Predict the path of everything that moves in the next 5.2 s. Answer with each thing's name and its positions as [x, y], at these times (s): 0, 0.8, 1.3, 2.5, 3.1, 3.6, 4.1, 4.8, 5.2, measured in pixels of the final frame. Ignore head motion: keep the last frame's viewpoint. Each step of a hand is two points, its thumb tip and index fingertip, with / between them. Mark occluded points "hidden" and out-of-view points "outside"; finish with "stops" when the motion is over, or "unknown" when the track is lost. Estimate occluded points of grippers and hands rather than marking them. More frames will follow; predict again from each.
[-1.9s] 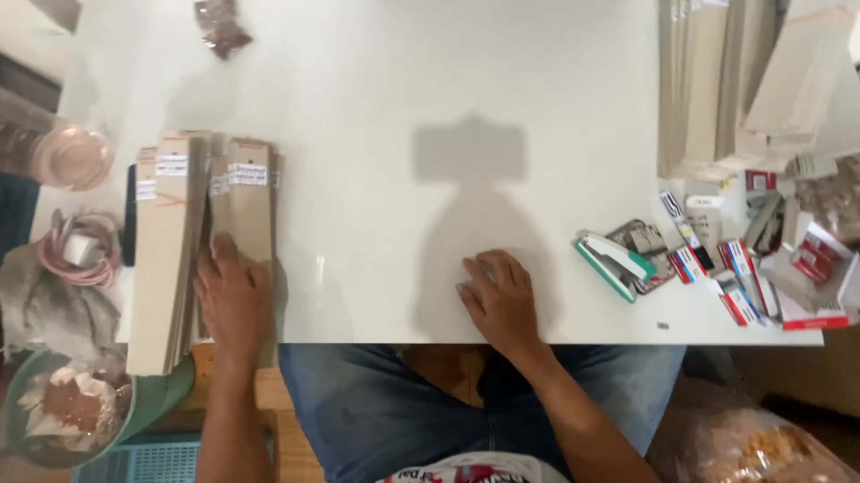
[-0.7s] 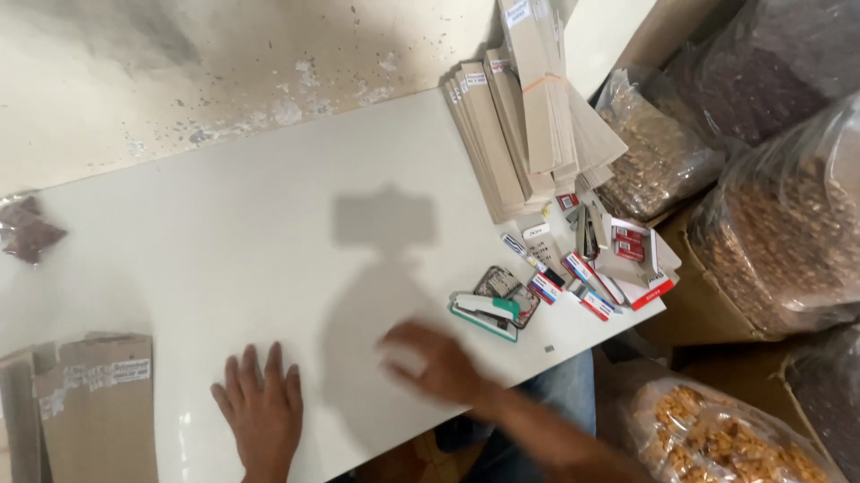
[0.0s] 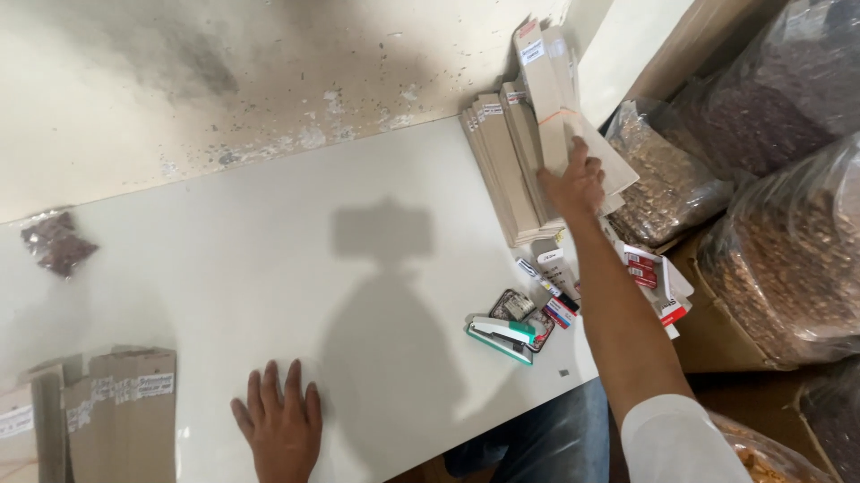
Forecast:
cardboard strip bundle with orange rubber band: [556, 114] [459, 150] [435, 200] stops
cardboard strip bundle tied with green string: [602, 150] [602, 150] [602, 150] [583, 99] [637, 84] [320, 437] outside outside outside
left hand: [310, 388]/[294, 365] [314, 392]/[295, 368] [312, 386]/[296, 364] [311, 377]/[297, 357] [314, 383]/[297, 359] [340, 431]/[287, 383] outside/[313, 456] outside/[280, 462] outside/[282, 478]
right hand: [537, 168]/[581, 138] [468, 209]/[499, 153] [504, 154]/[526, 130] [555, 102]/[619, 59] [632, 65]/[738, 16] [332, 424]/[318, 422] [365, 462]/[368, 412] [353, 431]/[316, 350] [363, 459]/[323, 380]

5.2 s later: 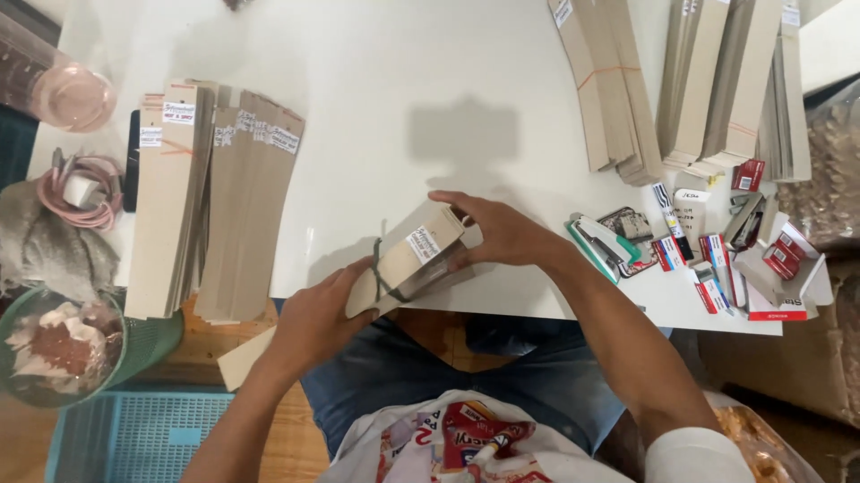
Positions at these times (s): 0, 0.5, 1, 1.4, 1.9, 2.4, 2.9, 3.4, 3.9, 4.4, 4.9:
cardboard strip bundle tied with green string: [360, 293] [360, 293] [359, 295] [350, 303] [353, 295] [347, 313] [348, 326] [343, 335] [347, 330] [350, 327] [347, 322]
loose stack of labeled cardboard strips: hidden [468, 241] [496, 213] [579, 135] [472, 174] [472, 174] [472, 174] [472, 174] [472, 174] [469, 168] [473, 193]
left hand: [372, 317]/[370, 257] [366, 318]/[366, 269] [375, 315]/[372, 268] [367, 318]/[355, 274] [372, 317]/[351, 273] [365, 333]/[348, 288] [369, 345]/[354, 300] [365, 350]/[356, 304] [369, 344]/[356, 299] [381, 349]/[358, 298] [360, 350]/[357, 295]
right hand: [446, 272]/[433, 194] [480, 264]/[477, 215] [523, 193]/[525, 153] [674, 102]/[684, 75] [497, 199]/[514, 130] [422, 279]/[383, 210] [466, 265]/[459, 243] [444, 272]/[417, 236] [585, 198]/[555, 174] [535, 187]/[552, 147] [504, 212]/[482, 176]

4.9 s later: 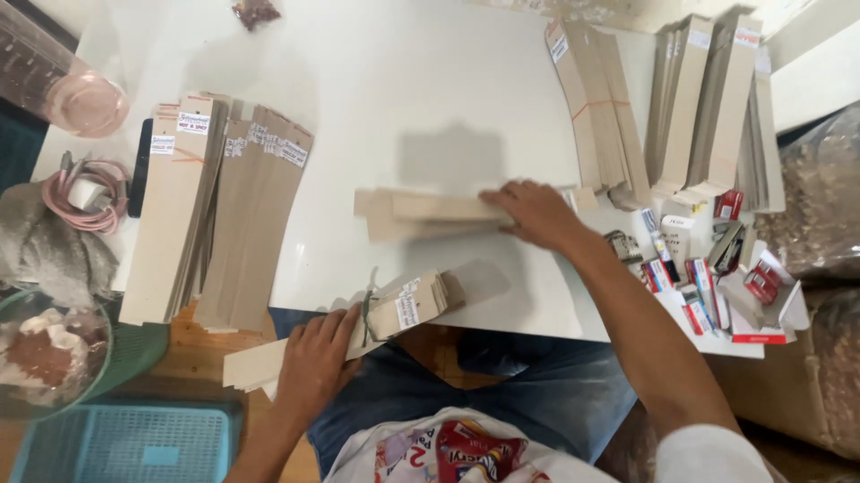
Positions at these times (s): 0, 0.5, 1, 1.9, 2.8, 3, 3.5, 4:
cardboard strip bundle tied with green string: [347, 333] [345, 332] [360, 331] [372, 342] [405, 126] [414, 142] [399, 123] [382, 95]
left hand: [358, 363]/[357, 306] [357, 353]/[357, 308] [363, 351]/[361, 309] [351, 373]/[357, 320] [379, 113]/[403, 91] [399, 164]/[417, 110] [402, 140]/[417, 100] [436, 201]/[416, 169]
right hand: [502, 231]/[482, 195] [438, 306]/[413, 249] [490, 278]/[474, 252] [603, 197]/[590, 159] [552, 102]/[568, 71] [543, 136]/[548, 111] [527, 127]/[533, 95] [493, 219]/[491, 206]

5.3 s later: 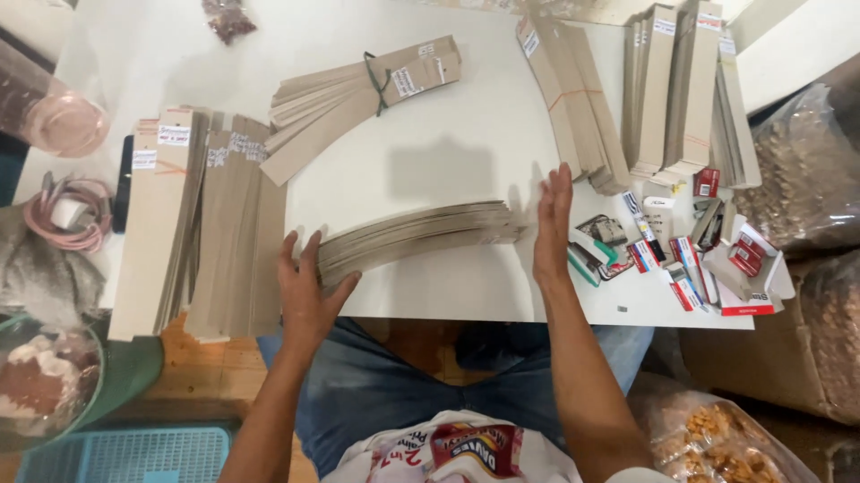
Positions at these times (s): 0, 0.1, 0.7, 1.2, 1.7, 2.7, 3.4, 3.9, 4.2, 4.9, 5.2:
loose stack of labeled cardboard strips: [417, 232] [423, 231] [416, 253] [420, 263] [421, 257] [415, 257] [413, 234] [410, 227] [430, 225] [414, 229] [415, 229]
left hand: [356, 274]/[316, 231] [371, 274]/[336, 226] [350, 276]/[341, 257] [372, 327]/[374, 262] [350, 291]/[349, 251] [368, 282]/[334, 232] [361, 243]/[335, 217] [350, 234]/[322, 206] [381, 245]/[351, 218] [362, 263]/[329, 226] [365, 259]/[328, 218]
right hand: [551, 194]/[570, 165] [530, 202]/[535, 177] [501, 236]/[501, 188] [492, 219]/[483, 219] [495, 201]/[505, 213] [475, 284]/[486, 212] [453, 291]/[475, 254] [451, 287]/[464, 249] [476, 283]/[499, 246] [471, 255]/[473, 212] [474, 247]/[500, 190]

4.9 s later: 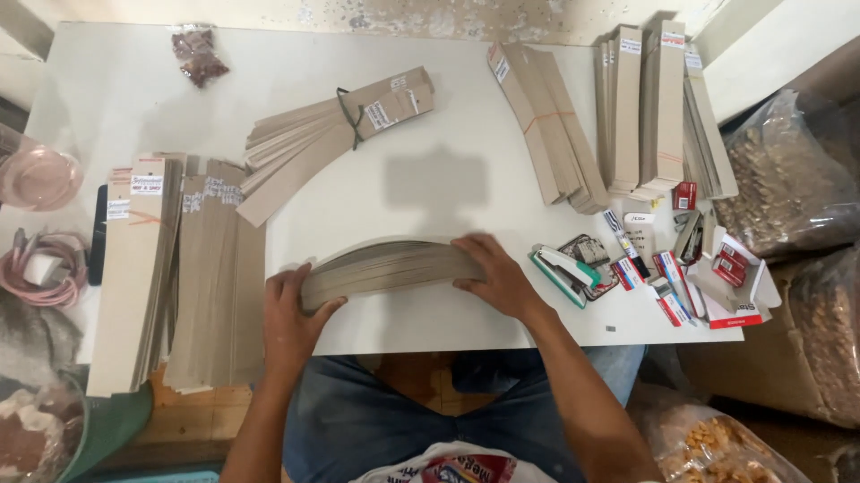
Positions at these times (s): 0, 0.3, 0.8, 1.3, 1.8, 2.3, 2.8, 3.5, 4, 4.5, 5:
loose stack of labeled cardboard strips: [394, 264] [394, 265] [396, 266] [387, 262] [400, 280] [391, 303] [399, 294] [389, 280] [376, 288] stops
green and white stapler: [563, 274] [563, 274] [563, 274] [563, 274] [563, 274] [563, 274] [563, 274] [563, 274] [554, 268] [525, 219] [540, 215]
left hand: [344, 300]/[309, 264] [346, 296]/[306, 258] [365, 299]/[328, 241] [421, 263]/[408, 221] [440, 283]/[441, 262] [436, 319]/[453, 301] [414, 307]/[413, 266] [405, 285]/[398, 261] [401, 300]/[397, 259] [400, 293]/[391, 254] [398, 293]/[391, 254]
right hand: [454, 285]/[454, 242] [456, 278]/[479, 219] [465, 279]/[470, 227] [459, 294]/[484, 246] [491, 291]/[507, 230] [457, 333]/[442, 295] [442, 310]/[435, 268] [476, 250]/[475, 231] [554, 282]/[570, 253] [520, 226]/[523, 205] [557, 279]/[585, 246]

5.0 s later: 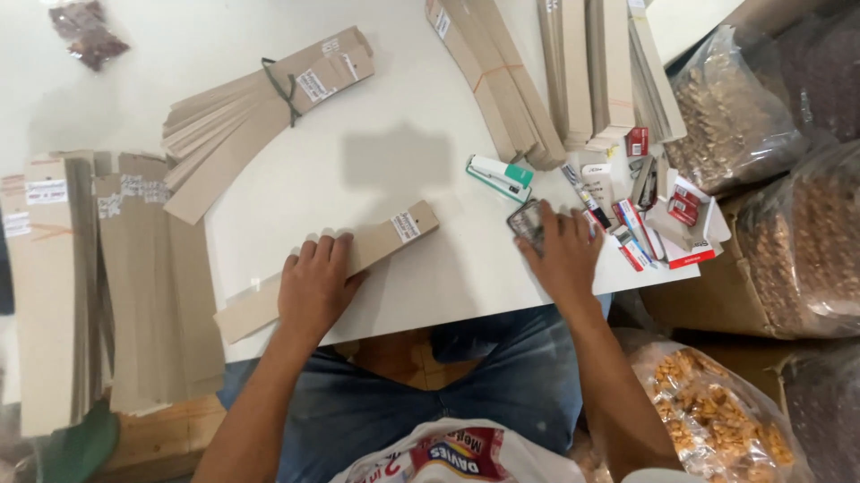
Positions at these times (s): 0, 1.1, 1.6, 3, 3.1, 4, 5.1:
loose stack of labeled cardboard strips: [329, 271] [335, 274] [343, 279] [355, 286] [354, 288] [356, 292] [347, 292]
black ink pad tin: [532, 224] [430, 277] stops
small date stamp with red handle: hidden [458, 277] [434, 278] [452, 278] [458, 272] [452, 268] [445, 252]
left hand: [359, 278]/[346, 238] [369, 276]/[352, 240] [371, 283]/[357, 246] [381, 292]/[364, 260] [383, 291]/[366, 259] [371, 257]/[347, 223] [381, 287]/[363, 258]
right hand: [521, 242]/[545, 204] [463, 294]/[453, 253] [424, 278]/[425, 265] [441, 274]/[448, 269] [450, 270]/[457, 266] [441, 260]/[452, 260] [435, 244]/[446, 240]

